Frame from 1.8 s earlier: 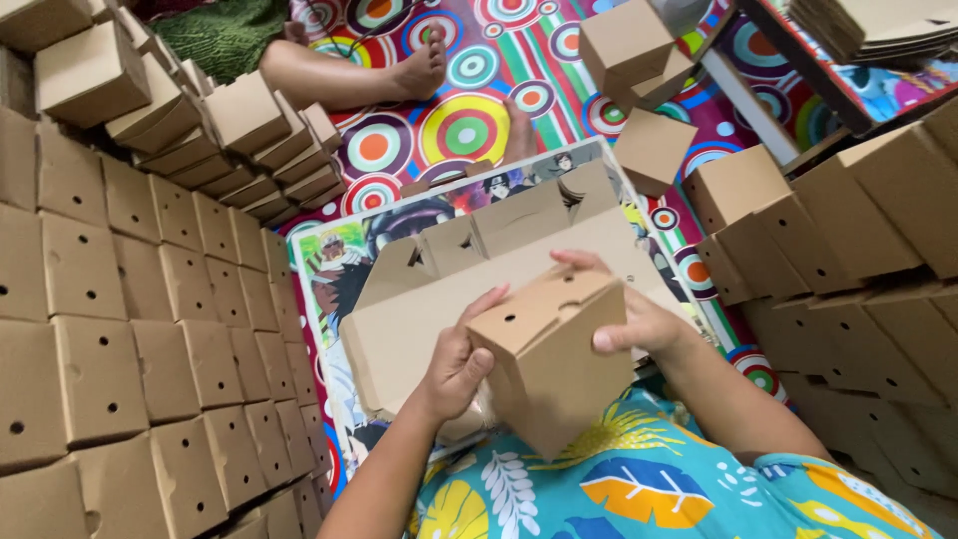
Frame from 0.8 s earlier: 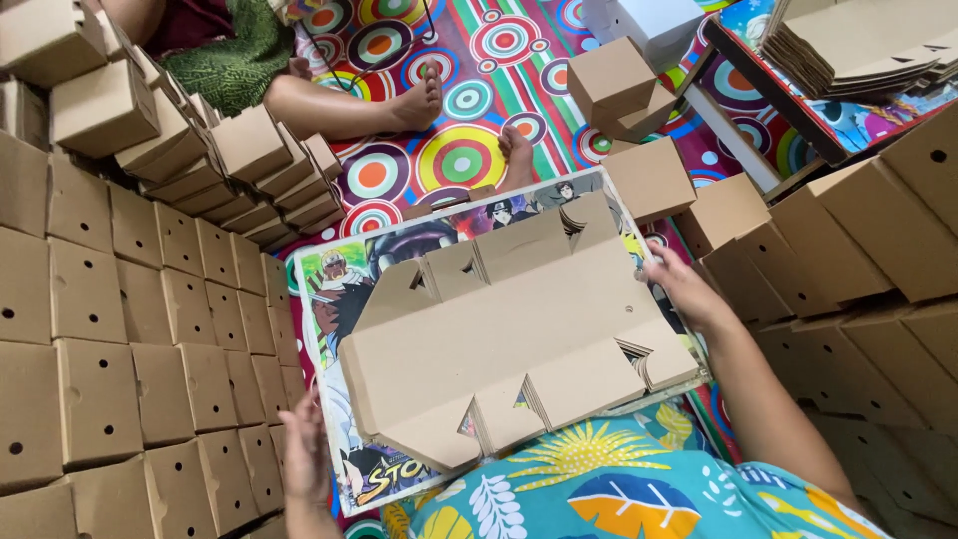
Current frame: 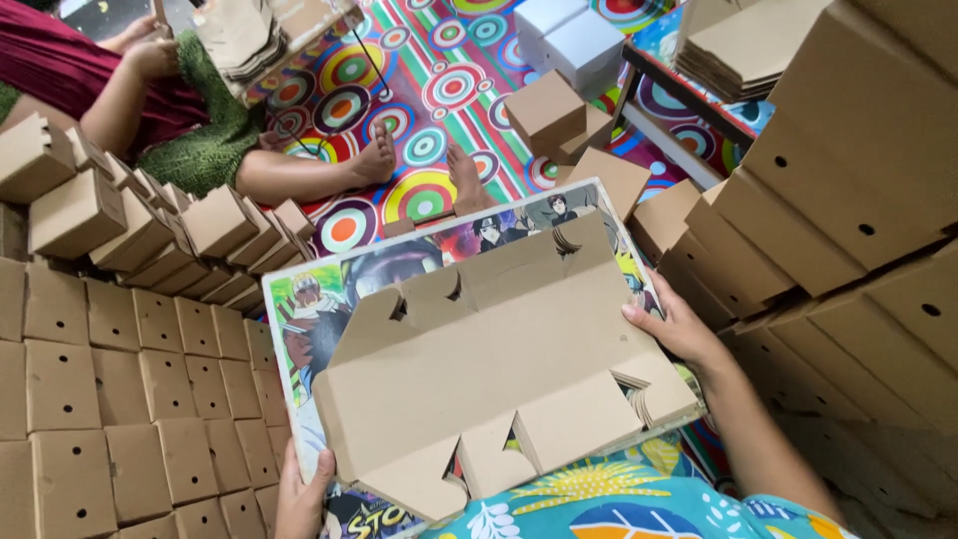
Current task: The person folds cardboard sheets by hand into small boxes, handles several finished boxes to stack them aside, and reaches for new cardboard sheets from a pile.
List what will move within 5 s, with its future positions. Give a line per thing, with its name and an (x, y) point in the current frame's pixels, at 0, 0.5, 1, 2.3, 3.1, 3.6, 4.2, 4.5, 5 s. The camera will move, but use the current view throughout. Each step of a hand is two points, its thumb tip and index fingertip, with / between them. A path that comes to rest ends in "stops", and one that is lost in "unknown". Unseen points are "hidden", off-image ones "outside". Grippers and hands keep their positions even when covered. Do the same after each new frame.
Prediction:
anime-printed lap board: (482, 362) (472, 357) (469, 355) (477, 365) (504, 350) (502, 346) (509, 321) (504, 334) (517, 346)
die-cut brown cardboard box blank: (501, 362) (492, 364) (485, 366) (478, 365) (498, 356) (498, 351) (496, 331) (493, 345) (521, 352)
stack of flat cardboard blanks: (501, 370) (492, 370) (489, 371) (488, 370) (513, 362) (510, 355) (511, 331) (511, 345) (534, 358)
left hand: (326, 441)/(317, 424) (328, 456)/(309, 437) (314, 455)/(309, 428) (318, 449)/(308, 424) (358, 400)/(343, 391) (360, 410)/(359, 398) (367, 386)/(363, 381) (372, 355)/(354, 332) (533, 283)/(511, 258)
right hand: (625, 308)/(634, 265) (619, 311)/(627, 265) (623, 312)/(636, 256) (615, 319)/(630, 268) (604, 338)/(628, 287) (596, 324)/(622, 278) (599, 312)/(626, 272) (607, 326)/(632, 271) (586, 288)/(617, 250)

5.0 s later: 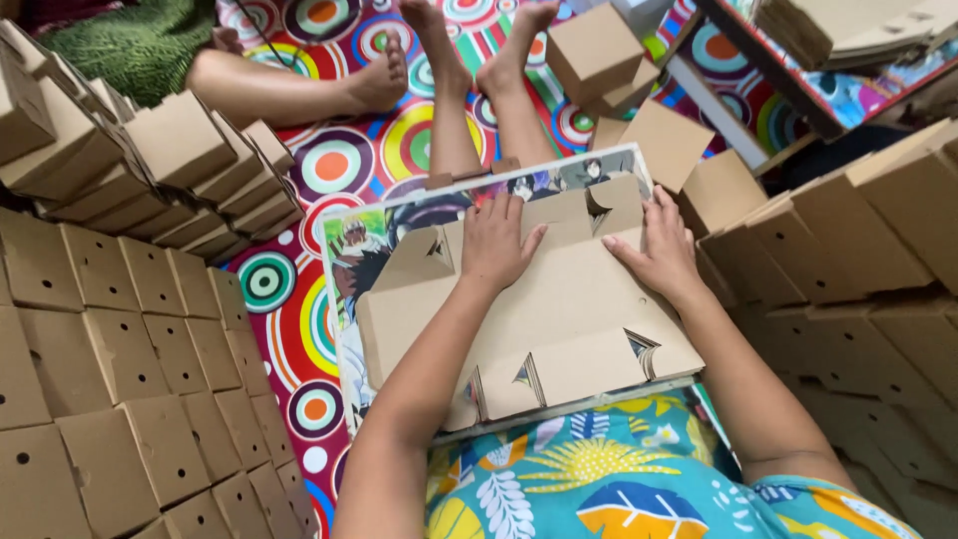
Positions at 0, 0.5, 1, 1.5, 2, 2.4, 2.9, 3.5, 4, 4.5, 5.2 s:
anime-printed lap board: (503, 299) (505, 258) stops
die-cut brown cardboard box blank: (524, 307) (532, 310) (529, 312) (531, 315) (533, 312) (532, 299) (531, 298) (532, 276) (533, 273) (534, 277) (530, 290)
left hand: (543, 234)/(519, 205) (551, 242)/(530, 218) (549, 236)/(538, 212) (565, 233)/(540, 215) (551, 236)/(544, 207) (541, 261)/(547, 214) (532, 256)/(527, 256) (532, 238)/(538, 217) (523, 234)/(530, 214) (516, 235)/(521, 212) (534, 250)/(534, 251)
right hand: (603, 243)/(636, 205) (623, 222)/(638, 196) (635, 210)/(647, 207) (640, 212)/(651, 213) (631, 210)/(650, 178) (634, 243)/(649, 198) (634, 208)/(646, 206) (644, 222)/(652, 190) (636, 240)/(649, 207) (632, 245)/(633, 212) (634, 218)/(639, 204)

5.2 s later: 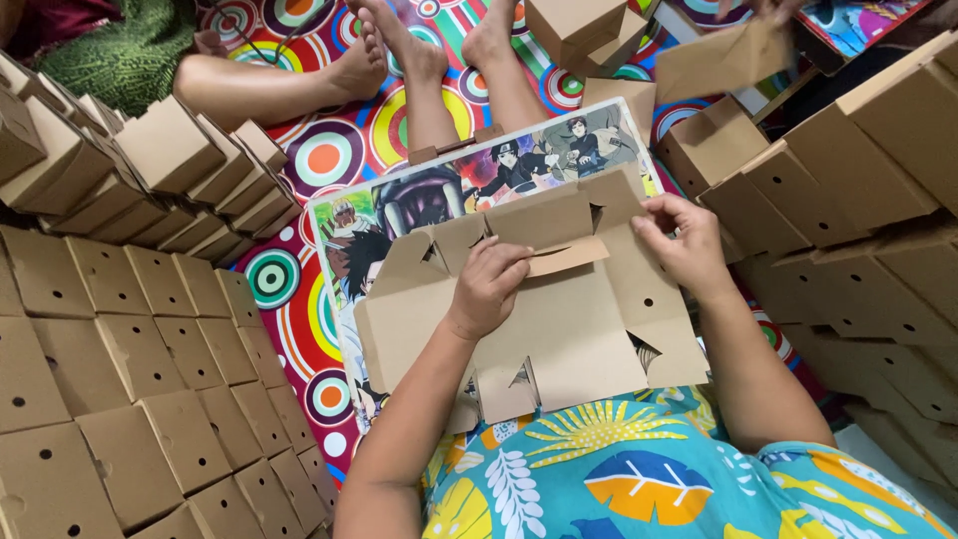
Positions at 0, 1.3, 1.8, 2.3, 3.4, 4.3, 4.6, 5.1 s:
die-cut brown cardboard box blank: (527, 311) (519, 326) (503, 309) (481, 300) (479, 265) (436, 280) (439, 284) (444, 295)
left hand: (527, 269)/(526, 270) (526, 270)/(538, 258) (493, 226)/(515, 203) (558, 404)/(554, 312) (431, 349)/(440, 343) (470, 304)/(476, 303) (474, 296)/(482, 299) (494, 299)/(506, 296)
right hand: (635, 222)/(639, 207) (580, 244)/(580, 243) (581, 277)/(563, 217) (624, 314)/(614, 303) (625, 201)/(632, 200) (547, 278)/(556, 277) (539, 277)/(550, 277) (525, 288)/(535, 283)

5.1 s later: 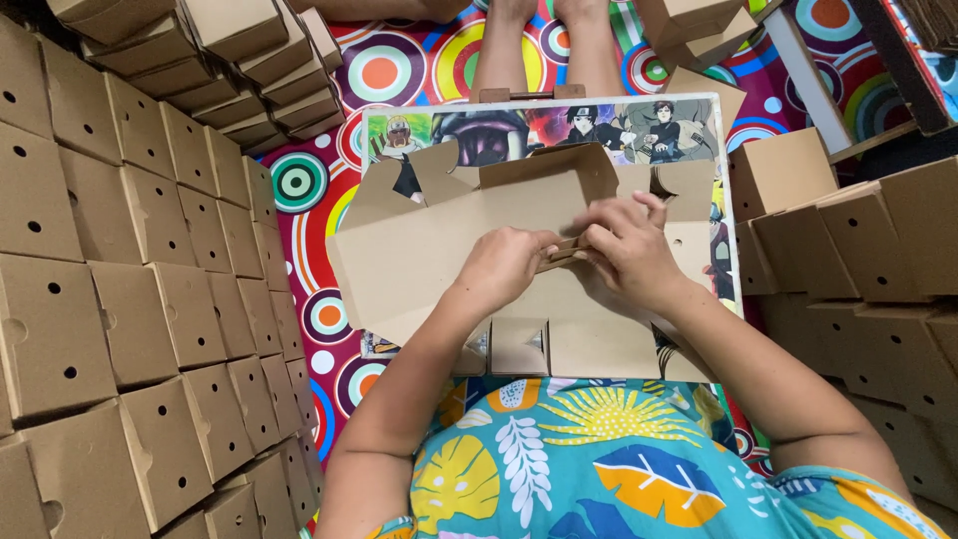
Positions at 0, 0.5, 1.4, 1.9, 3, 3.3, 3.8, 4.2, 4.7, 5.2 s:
die-cut brown cardboard box blank: (494, 232) (490, 196) (480, 215) (487, 234) (563, 241) (569, 241) (568, 247) (578, 247) (571, 245) (563, 262)
left hand: (547, 249)/(558, 250) (453, 288)/(457, 262) (556, 277)/(537, 256) (369, 286)/(422, 281) (551, 319)/(540, 233) (560, 322)/(557, 249) (568, 330)/(552, 248) (589, 336)/(582, 244) (598, 331)/(583, 269) (596, 331)/(576, 283)
right hand: (576, 248)/(588, 245) (584, 226)/(589, 212) (552, 275)/(547, 268) (627, 312)/(685, 197) (635, 356)/(603, 233) (584, 271)/(604, 228) (677, 294)/(720, 257) (595, 270)/(606, 232) (592, 246)/(597, 196) (590, 272)/(585, 209)

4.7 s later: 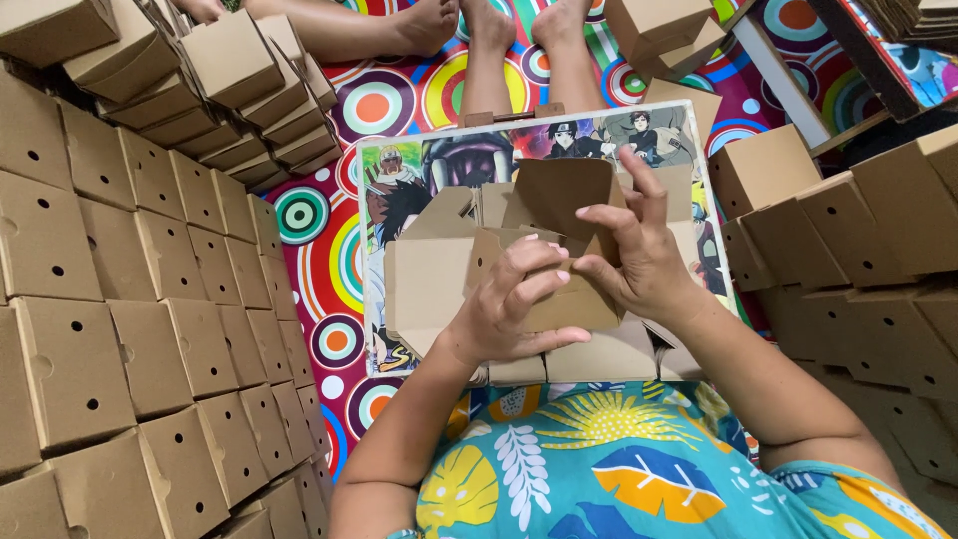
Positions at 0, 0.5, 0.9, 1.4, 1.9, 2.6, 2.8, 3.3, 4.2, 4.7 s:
die-cut brown cardboard box blank: (557, 258) (552, 273) (551, 292) (553, 259) (545, 269) (542, 275) (549, 288) (553, 292) (555, 311) (587, 285)
left hand: (590, 338)/(569, 279) (588, 338)/(563, 293) (508, 272)/(510, 254) (574, 349)/(545, 245) (557, 346)/(516, 253) (539, 338)/(497, 246) (528, 327)/(503, 245) (525, 314)/(512, 248) (542, 288)/(543, 240) (571, 331)/(504, 240)
right hand: (577, 257)/(578, 210) (579, 282)/(567, 223) (601, 344)/(574, 295) (606, 279)/(580, 246) (628, 268)/(577, 252) (606, 317)/(574, 257) (603, 303)/(576, 241) (597, 301)/(571, 268) (593, 321)/(571, 231) (621, 295)/(629, 235)

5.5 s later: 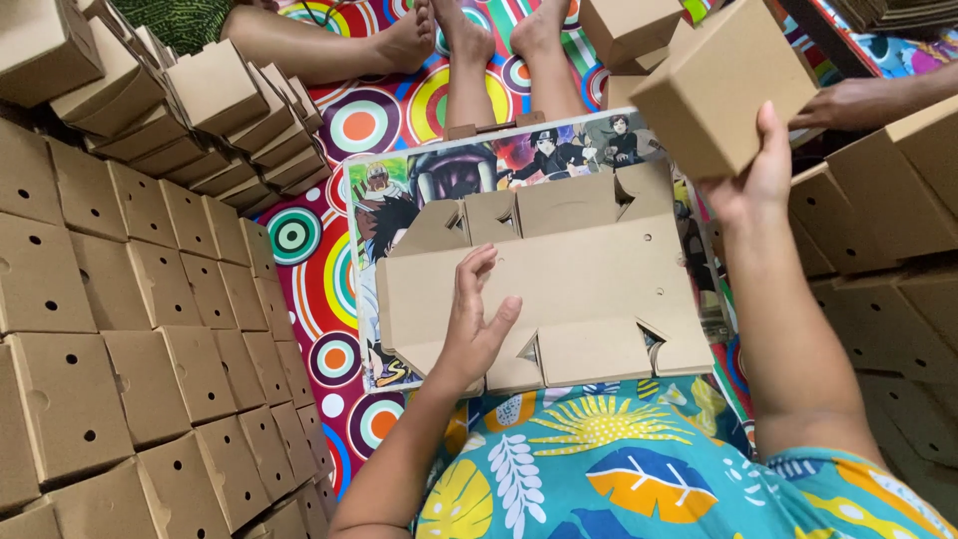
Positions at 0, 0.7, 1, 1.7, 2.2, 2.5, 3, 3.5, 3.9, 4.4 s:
die-cut brown cardboard box blank: (721, 90) (618, 62) stops
die-cut brown cardboard box blank: (542, 284) (543, 290) (544, 286) (548, 286) (547, 286) (545, 287) (540, 301) (534, 299) (530, 273) (529, 268)
left hand: (515, 297)/(495, 251) (544, 224)/(535, 184) (541, 223)/(547, 191) (544, 221)/(547, 206) (561, 232)/(548, 189) (552, 237)/(549, 234) (573, 244)/(580, 236) (560, 224)/(579, 204) (557, 328)/(570, 299) (547, 283)/(555, 282)
right hand: (764, 108)/(739, 98) (644, 208)/(668, 153) (642, 222)/(675, 156) (659, 225)/(670, 178) (673, 230)/(675, 234) (694, 211)/(697, 207) (641, 231)/(624, 236) (660, 319)/(651, 294) (652, 261)/(671, 252) (663, 248)/(666, 251)

